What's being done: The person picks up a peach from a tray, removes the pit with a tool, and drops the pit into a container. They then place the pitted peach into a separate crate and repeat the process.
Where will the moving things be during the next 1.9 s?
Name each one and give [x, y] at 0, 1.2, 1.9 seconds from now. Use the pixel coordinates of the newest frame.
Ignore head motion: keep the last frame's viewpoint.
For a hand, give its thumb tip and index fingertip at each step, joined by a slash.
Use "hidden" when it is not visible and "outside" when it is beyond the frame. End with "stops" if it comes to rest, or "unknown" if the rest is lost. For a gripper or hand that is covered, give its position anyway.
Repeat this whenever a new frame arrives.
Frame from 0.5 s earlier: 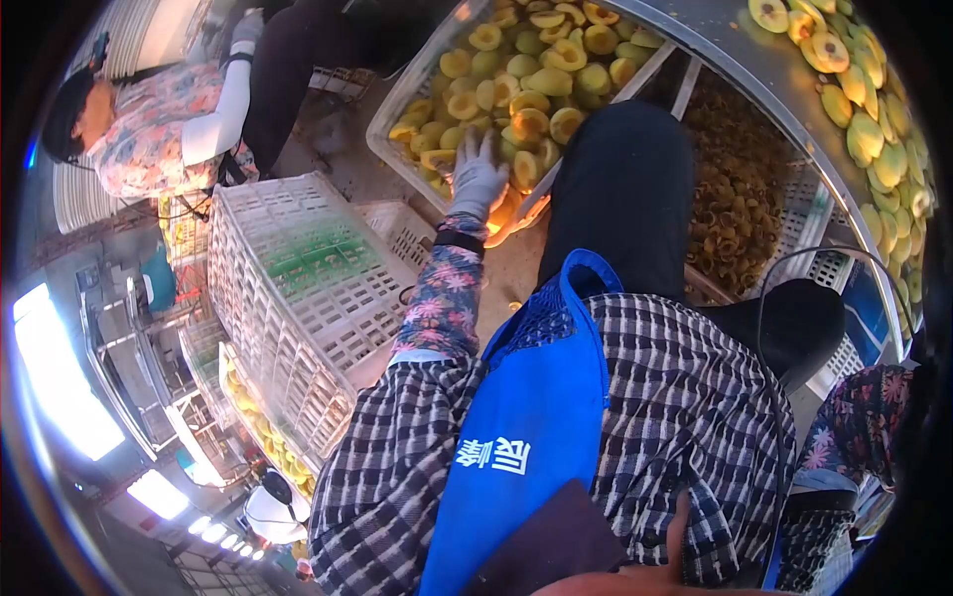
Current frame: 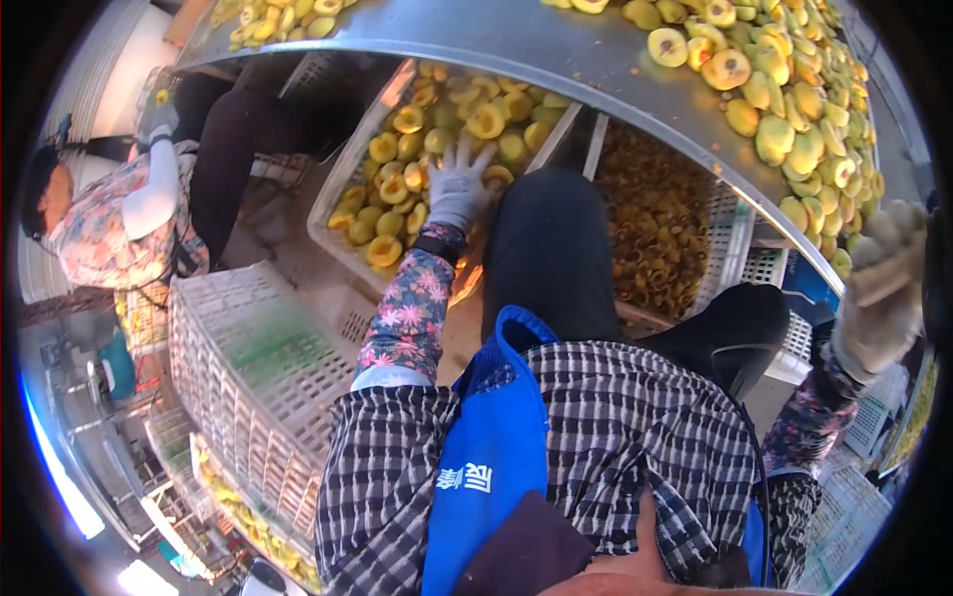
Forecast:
wooden-handled pitting tool: [889, 276] [880, 481] [796, 289]
yellow peach half: hidden [743, 71] [771, 139]
left hand: [498, 176]/[489, 140] [724, 92]/[745, 56] [781, 136]/[777, 123]

